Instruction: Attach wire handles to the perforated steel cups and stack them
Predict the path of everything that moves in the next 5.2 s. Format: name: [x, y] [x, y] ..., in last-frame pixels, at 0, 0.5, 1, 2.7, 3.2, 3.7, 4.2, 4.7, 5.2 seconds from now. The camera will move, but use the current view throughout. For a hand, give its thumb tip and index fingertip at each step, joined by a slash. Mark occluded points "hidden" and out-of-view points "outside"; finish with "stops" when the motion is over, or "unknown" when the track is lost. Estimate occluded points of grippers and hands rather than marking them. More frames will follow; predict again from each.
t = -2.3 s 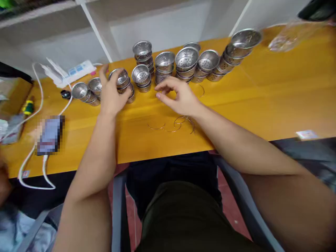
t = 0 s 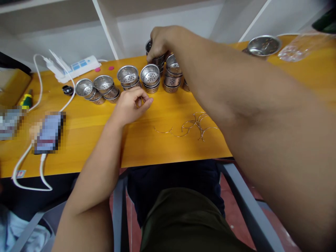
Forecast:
stack of perforated steel cups: hidden [158, 49] [154, 31] [135, 78] [147, 93] [149, 95] [158, 98] [158, 107] [158, 107]
perforated steel cup: hidden hidden [161, 68] outside [167, 100] [170, 101] [171, 102] stops
perforated steel cup: hidden hidden hidden hidden hidden hidden [160, 93] [178, 93] [176, 94]
left hand: [148, 101]/[145, 104] [147, 100]/[144, 103] [150, 90]/[124, 52] [153, 97]/[132, 73] [159, 108]/[144, 84] [162, 104]/[151, 90] [166, 110]/[156, 85] [162, 105]/[148, 82] [162, 104]/[145, 79]

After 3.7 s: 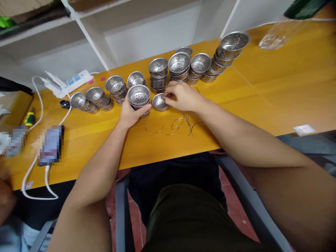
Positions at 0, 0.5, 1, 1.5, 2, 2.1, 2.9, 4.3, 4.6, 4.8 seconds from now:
stack of perforated steel cups: [139, 100] [147, 102] [148, 111] stops
perforated steel cup: hidden [148, 97] [164, 95] [162, 97] stops
curved wire handle: hidden hidden hidden hidden hidden hidden [185, 107] [148, 86] [147, 91] [149, 92]
left hand: [151, 107]/[141, 95] [155, 113]/[145, 91] [152, 108]/[136, 88] [151, 107]/[134, 87] [151, 107]/[135, 85] [151, 109]/[135, 85] [147, 110]/[132, 84] [154, 111]/[137, 88] [157, 112]/[138, 90] [158, 114]/[141, 90]
right hand: [162, 98]/[164, 101] [145, 111]/[140, 83] [160, 109]/[153, 86] [163, 109]/[156, 88] [194, 107]/[193, 111] [192, 108]/[190, 110] [192, 108]/[191, 110] [141, 89]/[147, 89] [144, 95]/[145, 95] [147, 94]/[145, 95]

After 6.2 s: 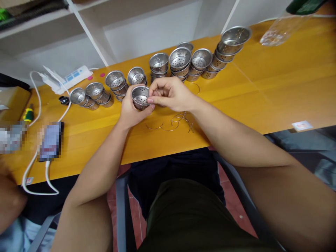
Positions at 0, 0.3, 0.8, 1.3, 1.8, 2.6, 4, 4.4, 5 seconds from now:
perforated steel cup: [141, 97] [140, 97] [135, 94] [137, 93] [137, 94] [253, 2] hidden [261, 56] [231, 70]
curved wire handle: [146, 97] [146, 97] [140, 91] [142, 91] hidden hidden hidden hidden hidden
left hand: [153, 110]/[142, 86] [154, 110]/[142, 87] [148, 103]/[133, 82] [151, 108]/[134, 82] [150, 107]/[134, 82] [148, 104]/[134, 79] [147, 103]/[136, 81] [147, 102]/[137, 81] [149, 104]/[140, 83]
right hand: [147, 106]/[150, 98] [146, 108]/[150, 100] [145, 103]/[142, 94] [143, 108]/[139, 92] [141, 111]/[140, 100] [233, 32]/outside unknown

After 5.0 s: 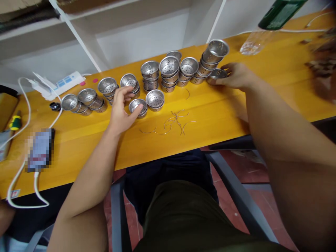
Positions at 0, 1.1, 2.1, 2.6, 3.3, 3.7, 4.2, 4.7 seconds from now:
perforated steel cup: [155, 99] [153, 100] [172, 97] [177, 97] stops
left hand: [142, 109]/[133, 89] [144, 118]/[135, 94] [147, 114]/[130, 88] stops
right hand: [210, 84]/[220, 71] [157, 109]/[159, 104] [175, 105]/[179, 100] [182, 115]/[182, 118] [183, 118]/[182, 118] [185, 116]/[184, 116] [178, 129]/[173, 132] [175, 130]/[176, 132]

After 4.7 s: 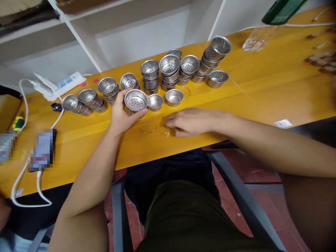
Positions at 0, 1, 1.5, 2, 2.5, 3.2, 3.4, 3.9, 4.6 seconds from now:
curved wire handle: [168, 125] [147, 80] [143, 92] [144, 92] [144, 97] [141, 104] stops
left hand: [148, 114]/[133, 91] [149, 117]/[130, 93] [150, 112]/[133, 89] [150, 117]/[137, 91] [152, 121]/[142, 95] [142, 114]/[138, 95] [146, 123]/[138, 94] [146, 118]/[138, 93] [145, 116]/[136, 92]
right hand: [176, 130]/[176, 131] [144, 84]/[146, 86] [137, 95]/[138, 92] [142, 96]/[139, 93] [143, 98]/[141, 98] [139, 112]/[143, 107] [142, 111]/[145, 104] [138, 112]/[144, 107] [140, 109]/[140, 100]

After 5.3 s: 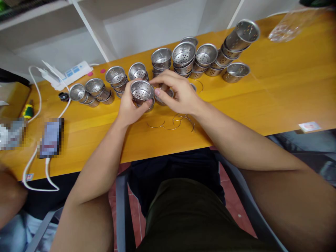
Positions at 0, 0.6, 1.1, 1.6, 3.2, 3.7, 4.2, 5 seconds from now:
perforated steel cup: [142, 93] [142, 92] [146, 92] [148, 92] [266, 56] [245, 77] [245, 73] [244, 66]
left hand: [151, 106]/[140, 80] [153, 106]/[142, 81] [154, 106]/[143, 78] [157, 105]/[146, 79] [151, 112]/[147, 89] [151, 111]/[147, 90] [148, 113]/[144, 89] [151, 109]/[141, 86]
right hand: [152, 93]/[146, 85] [148, 101]/[147, 97] [149, 91]/[144, 90] [146, 95]/[143, 95] [266, 62]/[264, 44] [241, 80]/[239, 74] unknown

